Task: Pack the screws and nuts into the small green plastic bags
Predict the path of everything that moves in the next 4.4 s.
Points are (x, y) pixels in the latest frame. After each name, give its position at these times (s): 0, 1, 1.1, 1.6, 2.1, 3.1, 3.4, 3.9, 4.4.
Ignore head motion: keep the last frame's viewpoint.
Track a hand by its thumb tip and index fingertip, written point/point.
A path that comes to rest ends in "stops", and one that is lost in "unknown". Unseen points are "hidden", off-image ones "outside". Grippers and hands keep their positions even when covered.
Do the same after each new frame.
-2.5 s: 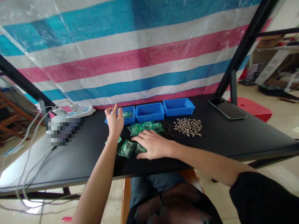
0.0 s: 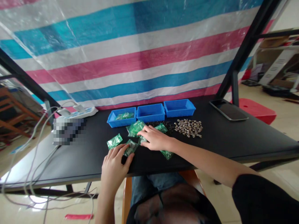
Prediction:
small green plastic bag: (130, 148) (153, 152) (150, 148) (147, 147) (144, 145) (152, 130) (149, 133) (145, 136) (144, 138)
left hand: (131, 153)/(128, 146) (162, 161)/(158, 144) (168, 168)/(166, 147) (167, 166)/(160, 149) (155, 151)/(154, 156) (150, 124)/(149, 127) (143, 131)/(143, 129) (141, 136)/(140, 135) (139, 134)/(139, 135)
right hand: (141, 144)/(137, 135) (153, 116)/(149, 115) (151, 119)/(148, 118) (146, 130)/(141, 129) (145, 124)/(141, 123) (157, 126)/(156, 119) (154, 129)/(152, 128) (150, 137)/(148, 132) (145, 120)/(144, 111)

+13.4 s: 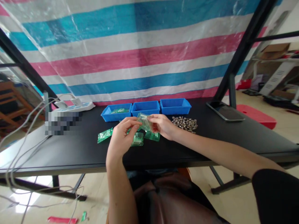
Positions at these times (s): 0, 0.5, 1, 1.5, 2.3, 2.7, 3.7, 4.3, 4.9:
small green plastic bag: (145, 123) (137, 127) (139, 123) (139, 127) (142, 125) (139, 126) (142, 123) (128, 111) (128, 109)
left hand: (138, 124)/(143, 124) (130, 121)/(135, 130) (133, 124)/(135, 125) (134, 126)/(138, 126) (134, 124)/(139, 124) (128, 119)/(136, 126) (146, 129)/(149, 128) (122, 102)/(121, 99) (129, 111)/(129, 111)
right hand: (146, 118)/(148, 121) (145, 130)/(141, 129) (145, 129)/(145, 128) (144, 127)/(141, 131) (148, 123)/(149, 123) (149, 127)/(147, 130) (147, 122)/(146, 125) (148, 121)/(147, 124) (144, 135)/(144, 138)

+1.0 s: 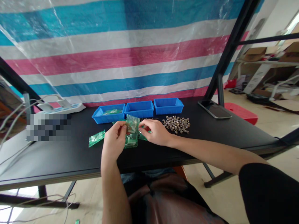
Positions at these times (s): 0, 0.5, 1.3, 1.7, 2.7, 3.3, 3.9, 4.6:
small green plastic bag: (133, 124) (133, 128) (136, 126) (132, 127) (135, 124) (121, 112) (121, 110) (114, 109)
left hand: (126, 126)/(129, 126) (128, 127)/(131, 127) (127, 126)/(133, 125) (121, 120)/(130, 128) (140, 130)/(143, 129) (114, 103)/(113, 99) (122, 112)/(122, 112) (108, 106)/(104, 103)
right hand: (139, 130)/(139, 129) (137, 128)/(135, 132) (142, 123)/(143, 123) (143, 128)/(141, 131) (141, 122)/(140, 125) (142, 122)/(141, 125) (138, 136)/(138, 139) (137, 139)/(137, 141)

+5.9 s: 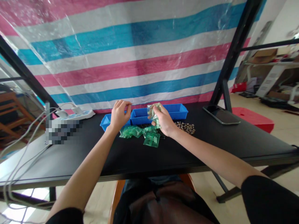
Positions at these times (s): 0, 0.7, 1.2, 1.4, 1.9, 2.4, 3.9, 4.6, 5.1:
small green plastic bag: (154, 113) (153, 115) (160, 116) (159, 116) (157, 113) stops
small green plastic bag: (151, 111) (146, 131) (143, 145) stops
left hand: (129, 104)/(131, 105) (146, 111)/(149, 111) (156, 113)/(151, 107) (157, 116)/(155, 115) (154, 113)/(152, 115) (150, 111)/(148, 109) stops
right hand: (152, 106)/(149, 109) (154, 118)/(148, 111) (160, 117)/(157, 105) (159, 118)/(156, 105) (155, 116)/(155, 106) (153, 111)/(154, 111) (154, 114)/(152, 113) (154, 114)/(152, 114) (152, 112)/(152, 111)

